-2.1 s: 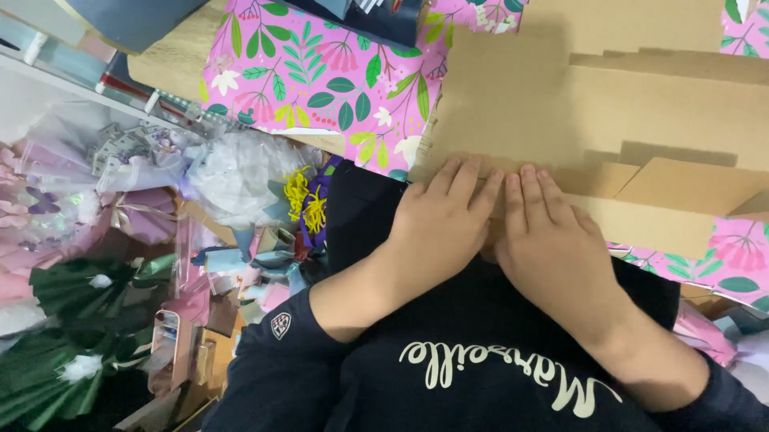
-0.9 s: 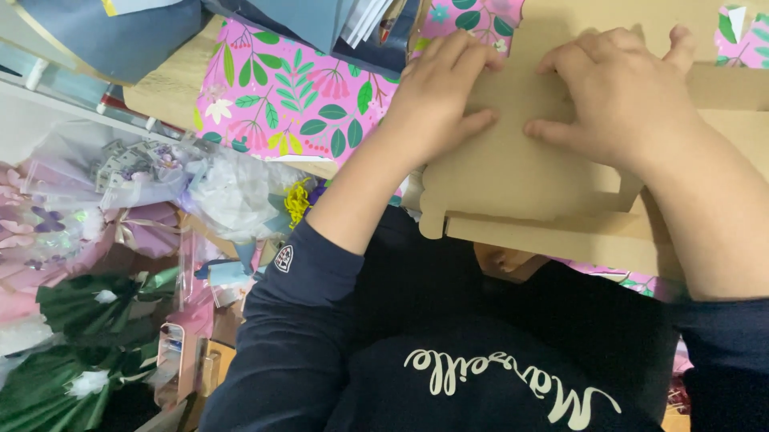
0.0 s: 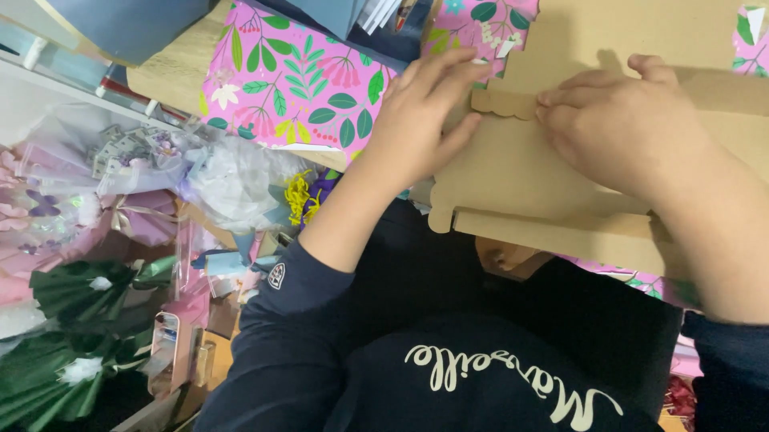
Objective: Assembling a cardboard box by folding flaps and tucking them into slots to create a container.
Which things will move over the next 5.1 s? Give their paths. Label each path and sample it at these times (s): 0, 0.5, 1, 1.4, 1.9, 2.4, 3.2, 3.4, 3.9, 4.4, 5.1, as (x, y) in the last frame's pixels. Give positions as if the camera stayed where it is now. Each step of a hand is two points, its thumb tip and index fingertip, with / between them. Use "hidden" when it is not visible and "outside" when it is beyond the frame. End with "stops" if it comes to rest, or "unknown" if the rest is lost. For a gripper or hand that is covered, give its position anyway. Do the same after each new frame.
brown cardboard box: (619, 154) (616, 150) (616, 150) (613, 150) (626, 150) (617, 142) (640, 143) (633, 138) (620, 137) (618, 142) (642, 138)
left hand: (475, 114)/(489, 69) (409, 148)/(446, 113) (442, 203)/(458, 166) (449, 219)/(449, 218) (445, 211)/(445, 208) (399, 157)/(412, 150) (688, 204)/(689, 189) (698, 204)/(691, 196) (688, 206)/(676, 211) (671, 206)/(688, 230) (713, 217)/(706, 246)
right hand: (562, 127)/(549, 113) (561, 75)/(548, 65) (569, 83)/(550, 58) (501, 226)/(502, 214) (502, 218)/(505, 217) unknown

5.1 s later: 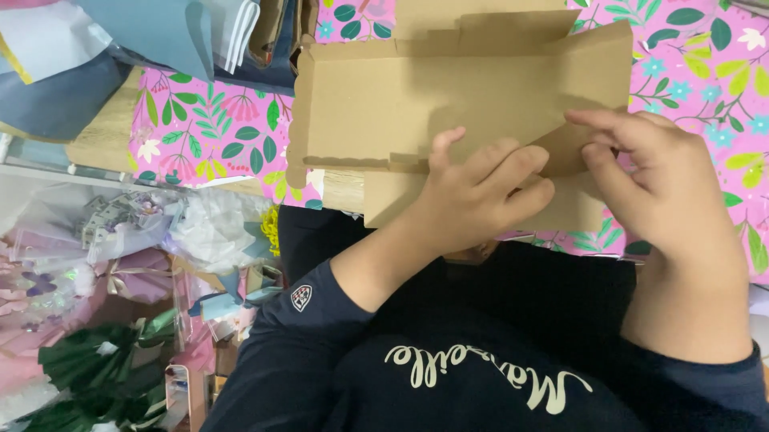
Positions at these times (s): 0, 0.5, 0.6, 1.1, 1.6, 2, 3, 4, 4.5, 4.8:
brown cardboard box: (463, 110) (461, 109) (461, 109) (462, 109) (451, 113) (455, 120) stops
left hand: (518, 167)/(526, 194) (523, 177)/(523, 205) (523, 176)/(525, 201) (530, 176)/(519, 200) (525, 187)/(518, 199) (529, 188)/(528, 202) (540, 180)/(539, 183) (537, 177)/(535, 177) (530, 186)/(535, 191) (525, 181)/(531, 195)
right hand: (596, 147)/(571, 117) (607, 139)/(590, 131) (599, 144)/(592, 149) (542, 156)/(535, 152) (544, 163)/(545, 157) (537, 164)/(551, 167) (540, 162)/(546, 170) (546, 161)/(551, 177) (553, 171)/(533, 165) (555, 175)/(542, 157)

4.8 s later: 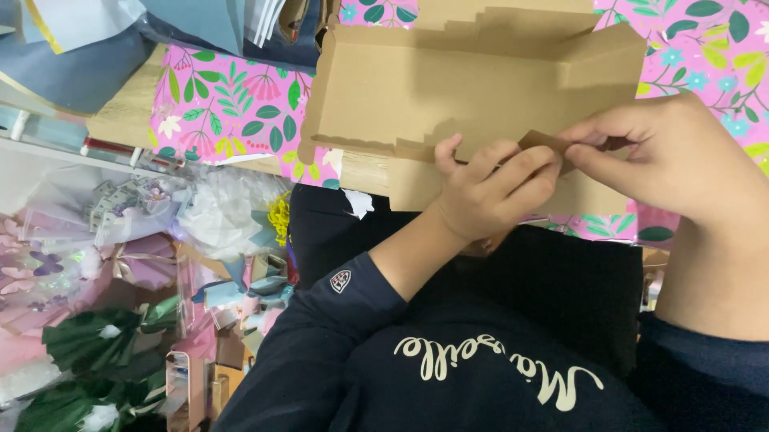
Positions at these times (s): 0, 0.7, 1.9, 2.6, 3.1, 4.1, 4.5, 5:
left hand: (544, 157)/(549, 171) (566, 160)/(553, 161) (532, 144)/(536, 158) (554, 172)/(559, 120) (528, 145)/(524, 154) (526, 148)/(533, 159) stops
right hand: (571, 156)/(559, 138) (570, 154)/(552, 142) (552, 164)/(562, 173) (557, 160)/(558, 164) (563, 157)/(557, 169) (563, 172)/(562, 177) (563, 162)/(549, 162) (561, 162)/(544, 167)

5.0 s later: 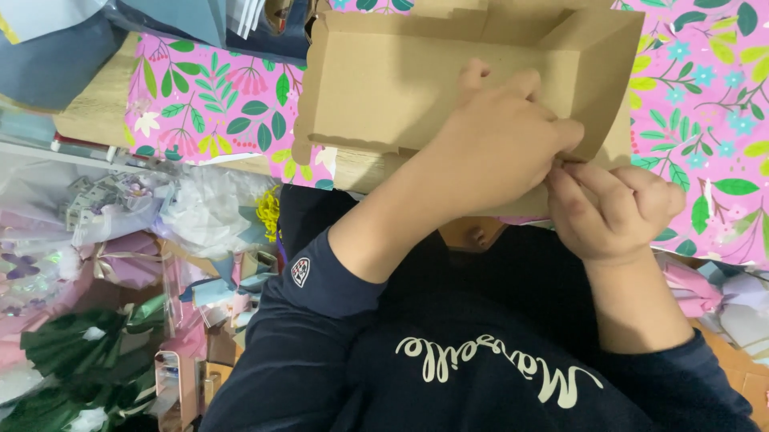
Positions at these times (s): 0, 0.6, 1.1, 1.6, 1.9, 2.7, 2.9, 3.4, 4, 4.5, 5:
left hand: (542, 150)/(547, 157) (527, 155)/(528, 163) (528, 157)/(524, 166) (533, 165)/(527, 169) (493, 200)/(534, 170) (542, 190)/(533, 173) (548, 193)/(546, 168) (539, 161)/(546, 172) (537, 162)/(549, 174) (537, 169)/(537, 186) (527, 158)/(534, 186)
right hand: (571, 164)/(553, 168) (570, 183)/(550, 185) (571, 185)/(547, 187) (565, 193)/(546, 193) (569, 188)/(547, 187) (576, 180)/(560, 193) (554, 188)/(563, 182) (565, 193)/(585, 175) (574, 179)/(581, 178) (577, 173)/(578, 174) (608, 194)/(601, 163)

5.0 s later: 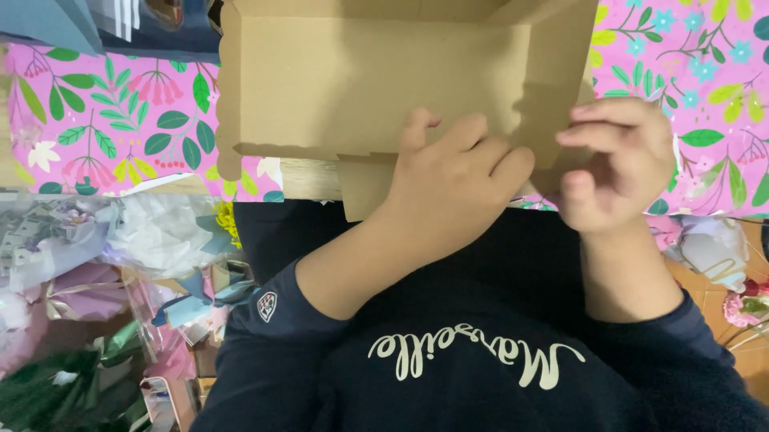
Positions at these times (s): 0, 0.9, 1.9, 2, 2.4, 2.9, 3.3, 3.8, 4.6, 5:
brown cardboard box: (404, 86) (395, 92) (400, 101) (403, 104) (406, 103) (406, 109) stops
left hand: (485, 144)/(497, 175) outside outside/(474, 45) (484, 15)/(475, 52) (475, 1)/(486, 39) (496, 47)/(496, 32) (491, 50)/(493, 35) (520, 50)/(500, 23) (513, 35)/(525, 37) (513, 49)/(550, 29)
right hand: (577, 173)/(565, 135) (539, 14)/(560, 0) (536, 36)/(526, 27) (537, 2)/outside (542, 12)/outside (544, 24)/(535, 2) (541, 18)/(538, 15) (541, 17)/(530, 12) (549, 20)/(537, 9) (547, 18)/outside

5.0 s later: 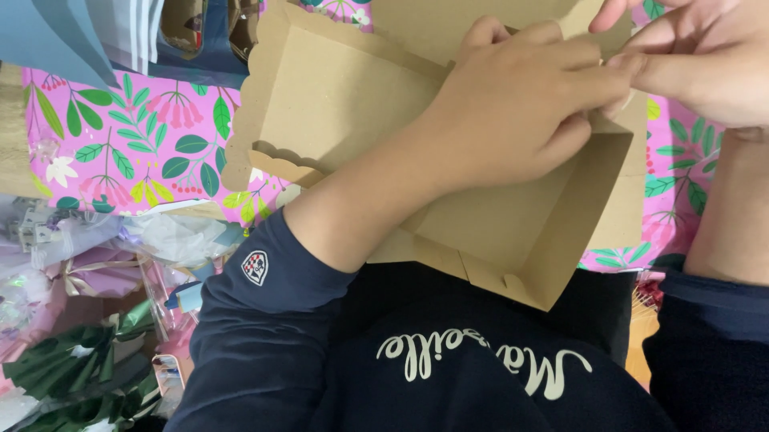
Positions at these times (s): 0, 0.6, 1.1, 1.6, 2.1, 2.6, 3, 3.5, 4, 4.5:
left hand: (574, 110)/(620, 92) (569, 122)/(582, 130) (583, 112)/(610, 81) (593, 47)/(670, 47) (591, 66)/(604, 73) (613, 49)/(599, 75) (623, 44)/(605, 76) (611, 44)/(601, 78) (596, 39)/(597, 77) (609, 50)/(595, 84)
right hand: (610, 64)/(596, 30) (608, 66)/(592, 29) (618, 66)/(579, 38) (607, 94)/(590, 38) (610, 65)/(617, 103) (610, 64)/(594, 51) (610, 68)/(597, 52) (606, 58)/(604, 75) (602, 57)/(597, 47) (615, 80)/(605, 51)

